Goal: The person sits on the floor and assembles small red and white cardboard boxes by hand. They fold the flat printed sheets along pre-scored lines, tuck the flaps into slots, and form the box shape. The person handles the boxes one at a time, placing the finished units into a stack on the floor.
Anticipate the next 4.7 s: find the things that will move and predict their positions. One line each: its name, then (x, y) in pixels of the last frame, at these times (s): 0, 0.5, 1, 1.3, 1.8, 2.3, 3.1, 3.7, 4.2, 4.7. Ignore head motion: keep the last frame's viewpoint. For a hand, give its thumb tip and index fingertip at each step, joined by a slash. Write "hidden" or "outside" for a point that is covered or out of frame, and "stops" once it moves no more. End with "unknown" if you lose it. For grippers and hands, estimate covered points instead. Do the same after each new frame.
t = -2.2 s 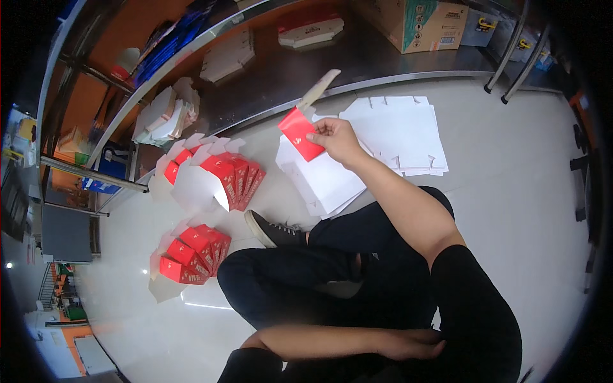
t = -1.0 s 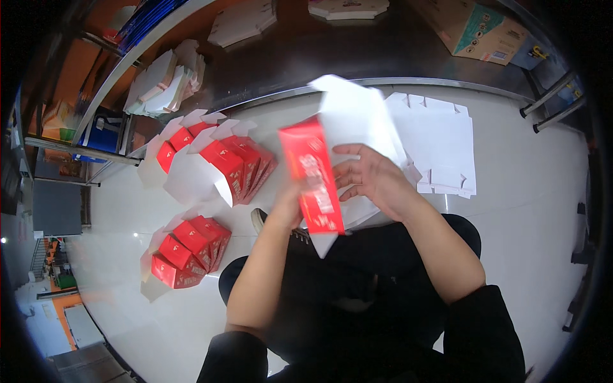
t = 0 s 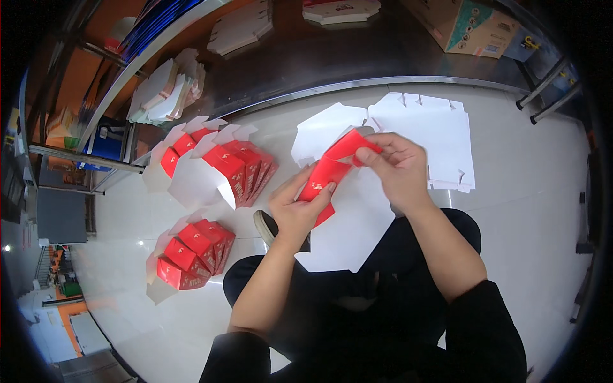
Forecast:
red and white cardboard box: (340, 182) (332, 170) (340, 169) (345, 168) (319, 159) (328, 157) (342, 135) (216, 182) (211, 179) (211, 185)
left hand: (331, 188)/(317, 166) (319, 188)/(302, 161) (329, 189)/(309, 159) (328, 191)/(306, 155) (280, 172)/(254, 149) (301, 178)/(277, 141) (340, 194)/(315, 147) (385, 301)/(360, 318) (368, 297)/(331, 300) (362, 302)/(344, 288)
right hand: (360, 155)/(357, 141) (344, 171)/(349, 153) (336, 182)/(346, 180) (335, 188)/(347, 184) (325, 211)/(320, 196) (330, 189)/(340, 186) (346, 170)/(348, 158) (250, 178)/(242, 178) (225, 172)/(221, 171) (227, 182)/(215, 183)

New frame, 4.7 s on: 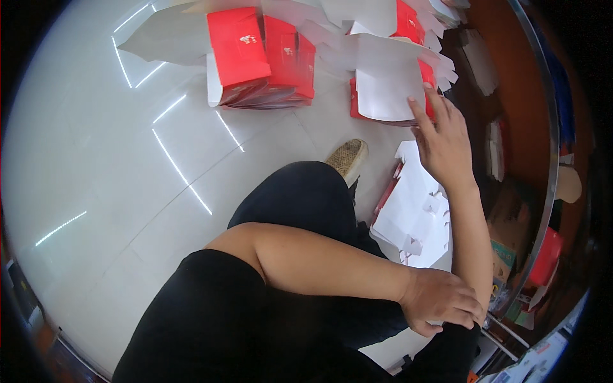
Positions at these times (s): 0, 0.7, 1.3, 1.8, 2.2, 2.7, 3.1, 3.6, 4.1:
red and white cardboard box: (408, 201) (412, 194) (440, 223) (442, 243) (440, 235) (453, 240) (455, 235) (451, 243) (458, 202)
left hand: (435, 330)/(464, 326) (419, 253)/(412, 237) (443, 221)/(434, 224) (428, 234)/(426, 229) (439, 225)/(438, 215) (437, 248)/(459, 223) (440, 242)/(456, 215) (434, 236)/(458, 207) (444, 205)/(438, 173)
right hand: (426, 125)/(420, 106) (412, 212)/(410, 211) (445, 234)/(446, 229) (464, 245)/(462, 242) (443, 236)/(446, 236) (460, 248)/(460, 243) (452, 241)/(455, 238) (436, 239)/(449, 235) (442, 245)/(449, 243)

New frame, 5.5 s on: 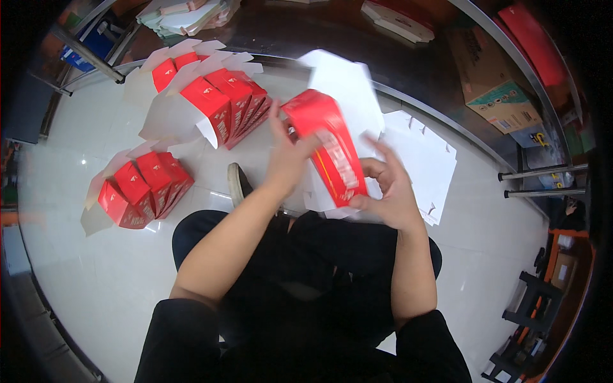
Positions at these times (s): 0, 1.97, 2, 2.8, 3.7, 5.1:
red and white cardboard box: (335, 134) (367, 161) (368, 161) (355, 172) (365, 164) (352, 141)
left hand: (325, 135)/(282, 106) (341, 174)/(347, 148) (341, 174)/(347, 148) (339, 176)/(342, 139) (336, 180)/(357, 133) (325, 161)/(333, 113)
right hand: (350, 187)/(357, 151) (369, 172)/(362, 163) (369, 173)/(364, 164) (383, 160)/(387, 161) (346, 180)/(353, 177) (348, 173)/(353, 171)

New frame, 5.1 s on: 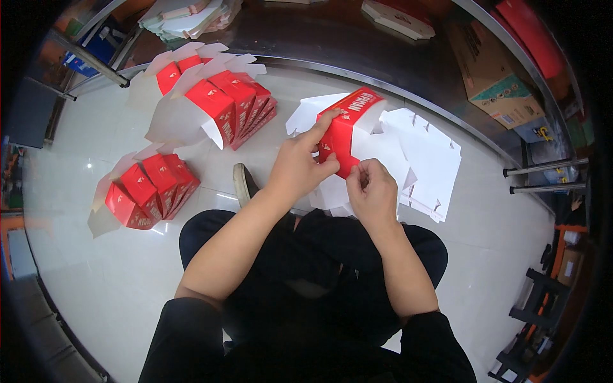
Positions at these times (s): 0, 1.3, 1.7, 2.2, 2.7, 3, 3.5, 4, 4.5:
red and white cardboard box: (356, 139) (408, 132) (407, 133) (404, 133) (403, 133) (403, 132) (431, 123) (470, 228) (472, 226)
red and white cardboard box: (311, 120) (311, 120) (311, 120) (311, 120) (311, 120) (311, 120) (344, 155) (352, 147) (372, 146)
left hand: (330, 160)/(337, 111) (323, 196)/(308, 157) (325, 198)/(309, 160) (325, 198)/(309, 160) (323, 198)/(309, 159) (324, 199)/(309, 160) (307, 183)/(284, 148) (307, 161)/(301, 146) (340, 168)/(342, 123)
right hand: (354, 171)/(358, 169) (378, 147)/(391, 147) (374, 149)/(391, 147) (370, 149)/(391, 141) (369, 150)/(390, 142) (369, 150)/(388, 141) (415, 153)/(424, 155) (444, 247)/(455, 245) (418, 146)/(416, 145)

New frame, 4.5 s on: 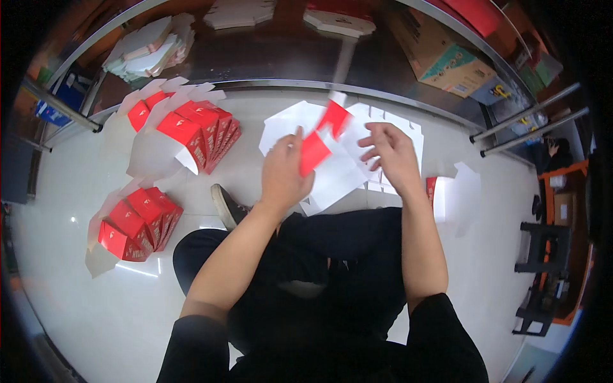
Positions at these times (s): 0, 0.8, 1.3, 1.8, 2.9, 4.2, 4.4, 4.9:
red and white cardboard box: (324, 139) (358, 135) (353, 122) (358, 109) (319, 146) (298, 127) (295, 124) (307, 114)
left hand: (306, 169)/(298, 128) (346, 157)/(345, 150) (350, 125)/(348, 122) (343, 115)/(339, 113) (299, 165)/(292, 131) (284, 144)/(267, 124) (291, 148)/(270, 123) (303, 153)/(278, 117)
right hand: (369, 130)/(369, 131) (384, 109)/(378, 102) unknown

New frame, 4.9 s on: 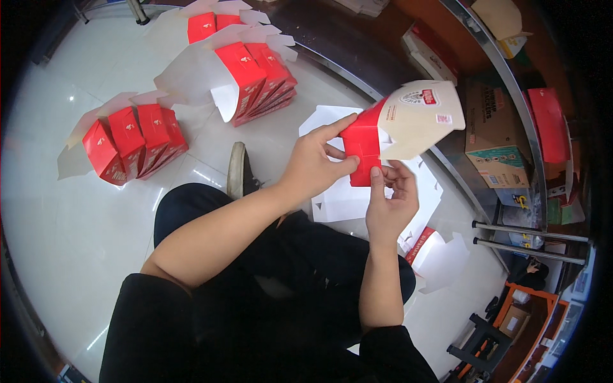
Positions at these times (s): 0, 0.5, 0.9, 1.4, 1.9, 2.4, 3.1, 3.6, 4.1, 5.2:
red and white cardboard box: (383, 134) (356, 138) (383, 159) (391, 178) (379, 184) (367, 184) (368, 181) (368, 175) (348, 172) (372, 150)
left hand: (360, 169)/(353, 118) (348, 127)/(310, 88) (372, 207)/(381, 142) (372, 193)/(377, 150) (365, 183)/(372, 162) (358, 170)/(358, 160) (362, 182)/(364, 149) (361, 178)/(360, 145) (338, 162)/(347, 119) (352, 159)/(365, 114)
right hand: (376, 170)/(389, 162) (375, 199)/(387, 170) (425, 170)/(414, 154) (394, 201)/(393, 173) (417, 177)/(413, 171) (396, 171)/(395, 173) (398, 176)/(412, 181) (381, 169)/(388, 172) (331, 204)/(342, 191) (361, 180)/(366, 180)

